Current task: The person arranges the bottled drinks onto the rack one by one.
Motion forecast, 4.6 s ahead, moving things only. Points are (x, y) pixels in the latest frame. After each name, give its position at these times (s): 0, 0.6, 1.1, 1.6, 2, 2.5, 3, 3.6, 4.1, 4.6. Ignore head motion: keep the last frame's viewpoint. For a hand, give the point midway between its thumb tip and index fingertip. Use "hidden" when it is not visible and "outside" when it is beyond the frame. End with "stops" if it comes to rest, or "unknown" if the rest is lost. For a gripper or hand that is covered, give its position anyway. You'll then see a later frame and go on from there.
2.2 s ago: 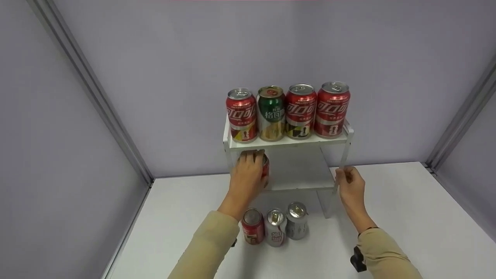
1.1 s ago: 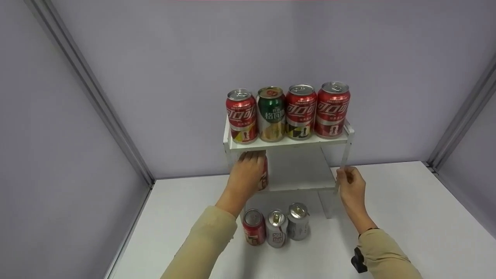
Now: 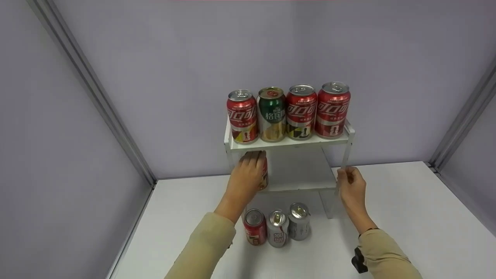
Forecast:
left hand: (259, 162) (260, 162) (258, 164) (259, 162) (263, 176) (267, 205) (262, 223) (261, 221) (261, 221) (262, 227)

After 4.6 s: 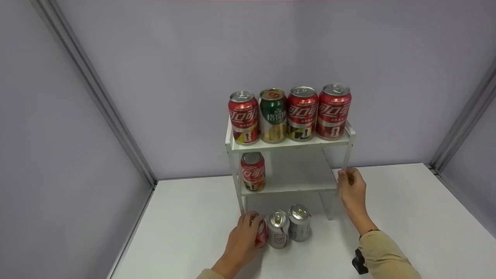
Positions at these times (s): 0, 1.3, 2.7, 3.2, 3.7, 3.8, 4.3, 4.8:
red Coca-Cola can: (257, 230) (257, 228) (284, 183) (283, 174) (280, 171) stops
left hand: (262, 227) (262, 227) (291, 180) (289, 169) (286, 160) (284, 160) (278, 163) (278, 162)

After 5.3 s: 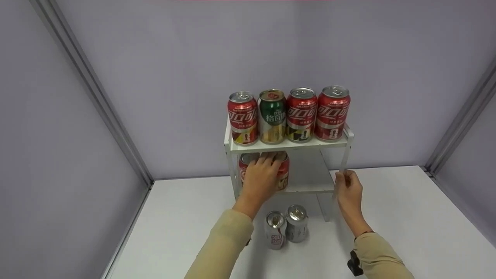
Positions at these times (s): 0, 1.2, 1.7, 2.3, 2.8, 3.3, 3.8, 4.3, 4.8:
left hand: (280, 164) (270, 164) (275, 167) (281, 167) (282, 167) (295, 184) (288, 199) (283, 212) (284, 224)

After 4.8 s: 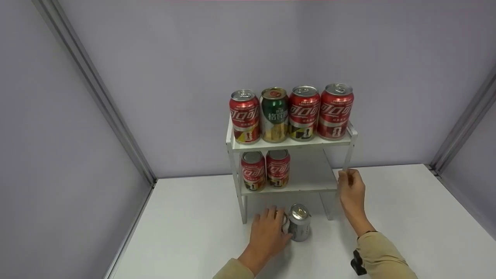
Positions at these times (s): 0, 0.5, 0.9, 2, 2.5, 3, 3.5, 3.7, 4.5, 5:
white Coca-Cola can: (279, 229) (278, 228) (278, 225) (283, 220) (293, 203) (303, 181) (306, 170) (306, 169) (303, 166) (303, 166)
left hand: (286, 222) (283, 223) (283, 224) (288, 222) (298, 202) (308, 181) (309, 169) (309, 167) (309, 160) (308, 159)

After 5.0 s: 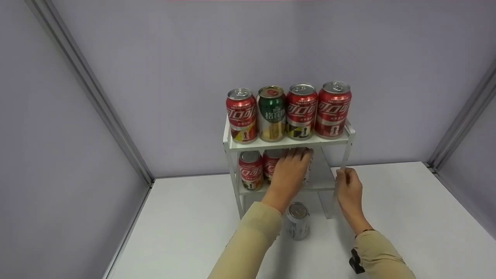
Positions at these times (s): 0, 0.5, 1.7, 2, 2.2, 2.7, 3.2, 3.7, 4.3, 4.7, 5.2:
left hand: (305, 158) (305, 160) (301, 158) (300, 155) (301, 153) (305, 161) (310, 188) (308, 212) (306, 218) (304, 219) (301, 220)

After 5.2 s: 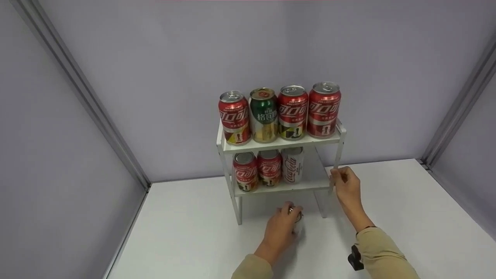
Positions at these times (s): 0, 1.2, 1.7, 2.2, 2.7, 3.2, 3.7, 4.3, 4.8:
silver soda can: (293, 219) (320, 180) (319, 166) stops
left hand: (297, 220) (325, 179) (323, 163) (324, 159) (319, 162) (322, 161) (313, 159) (318, 158) (314, 157)

